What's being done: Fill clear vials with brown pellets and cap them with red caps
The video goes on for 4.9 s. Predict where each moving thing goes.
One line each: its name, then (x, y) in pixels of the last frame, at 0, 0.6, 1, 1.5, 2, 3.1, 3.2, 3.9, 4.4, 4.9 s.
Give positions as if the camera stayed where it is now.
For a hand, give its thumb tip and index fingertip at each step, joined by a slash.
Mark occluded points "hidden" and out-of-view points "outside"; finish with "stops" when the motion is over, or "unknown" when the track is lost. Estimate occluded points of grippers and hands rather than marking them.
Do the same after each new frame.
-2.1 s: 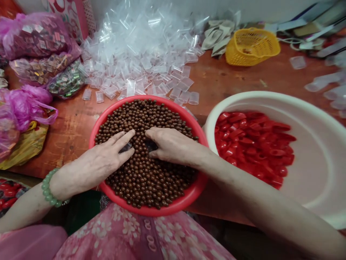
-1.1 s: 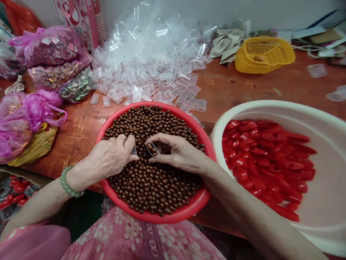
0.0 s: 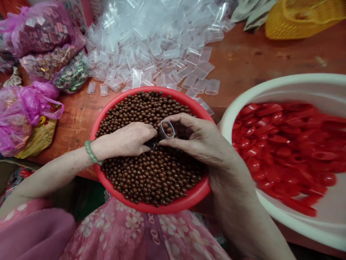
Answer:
clear plastic vial: (151, 144) (137, 132) (127, 132) (121, 136) (121, 146) (126, 155) (127, 155) (128, 158) (128, 161) (129, 157)
clear plastic vial: (167, 131) (162, 134) (157, 137) (153, 131) (150, 134) hidden hidden (148, 132) stops
left hand: (147, 146)/(151, 143) (142, 145)/(147, 129) (128, 141)/(138, 122) (121, 143)/(133, 126) (123, 155)/(131, 136) (130, 164)/(142, 156) (130, 164)/(143, 154) (140, 175)/(142, 160) (144, 177)/(140, 165) (141, 175)/(143, 160)
right hand: (159, 142)/(161, 127) (151, 145)/(154, 129) (150, 145)/(152, 137) (147, 137)/(154, 132) (150, 144)/(155, 126) (126, 149)/(120, 150) (130, 147)/(121, 149) (134, 165)/(128, 158) (134, 163)/(137, 165) (135, 165)/(131, 156)

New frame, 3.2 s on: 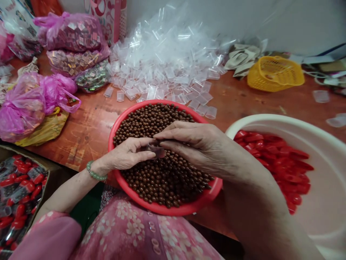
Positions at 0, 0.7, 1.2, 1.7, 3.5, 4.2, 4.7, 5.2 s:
clear plastic vial: (156, 150) (157, 154) (156, 156) (158, 153) (153, 152) (154, 153) (169, 154) (170, 168)
red plastic cap: hidden hidden hidden hidden hidden hidden (272, 171) (203, 160)
left hand: (163, 157)/(170, 152) (173, 169)/(168, 158) (174, 171)/(167, 162) (175, 168)/(170, 157) (156, 172)/(172, 140) (160, 171)/(173, 142) (186, 163)/(187, 154) (192, 178)/(186, 168)
right hand: (164, 142)/(152, 144) (170, 158)/(162, 151) (166, 158)/(168, 160) (170, 159)/(164, 151) unknown

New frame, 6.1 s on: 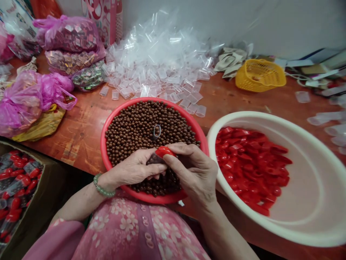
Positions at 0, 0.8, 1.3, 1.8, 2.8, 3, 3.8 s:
clear plastic vial: (156, 160) (158, 160) (156, 162) (120, 174) hidden hidden hidden
clear plastic vial: (157, 132) (157, 132) (157, 132) (157, 132) (158, 133) (154, 137) (148, 145)
red plastic cap: (165, 152) (162, 146) (157, 150) (121, 160) hidden hidden hidden
left hand: (176, 167)/(163, 169) (168, 143)/(167, 168) unknown
right hand: (163, 156)/(166, 152) (149, 163)/(158, 139) (145, 164)/(151, 142) (125, 179)/(114, 157) (152, 138)/(154, 128) (150, 142)/(152, 130) (148, 152)/(141, 138)

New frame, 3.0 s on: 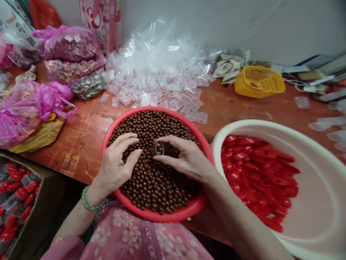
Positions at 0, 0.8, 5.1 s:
clear plastic vial: (158, 149) (154, 161) (161, 160)
left hand: (139, 151)/(142, 142) (160, 165)/(166, 152) (176, 172)/(170, 162)
right hand: (155, 156)/(156, 143) (154, 169)/(146, 153) unknown

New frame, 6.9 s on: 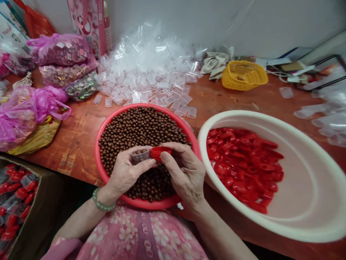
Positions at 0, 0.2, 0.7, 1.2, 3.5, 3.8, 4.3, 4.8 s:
clear plastic vial: (141, 156) (138, 156) (143, 156) (148, 169) hidden hidden hidden hidden
red plastic cap: (161, 152) (158, 155) (176, 147) (158, 161) hidden hidden hidden hidden
left hand: (158, 160)/(155, 151) (153, 155)/(153, 154) (163, 157)/(157, 157) (175, 177)/(160, 180) outside (49, 163)/(48, 157) (112, 110)/(115, 103) (122, 103)/(121, 100)
right hand: (162, 154)/(160, 148) (156, 159)/(155, 152) (168, 153)/(167, 142) (157, 166)/(146, 155) (126, 188)/(121, 174) (129, 167)/(132, 155) (127, 162)/(129, 162) (126, 141)/(128, 147)

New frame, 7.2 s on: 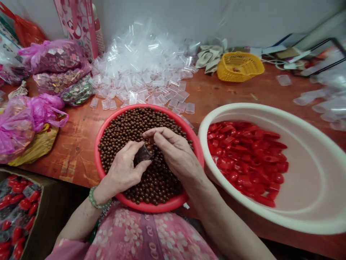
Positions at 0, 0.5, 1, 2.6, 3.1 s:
clear plastic vial: (144, 154) (147, 162) (144, 159) (129, 151) (128, 146)
left hand: (149, 161)/(149, 146) (153, 171)/(160, 165) (146, 165)/(155, 158) (136, 167)/(141, 139) (138, 158)/(144, 140)
right hand: (153, 135)/(147, 136) (151, 160)/(158, 156) (143, 161)/(150, 156) unknown

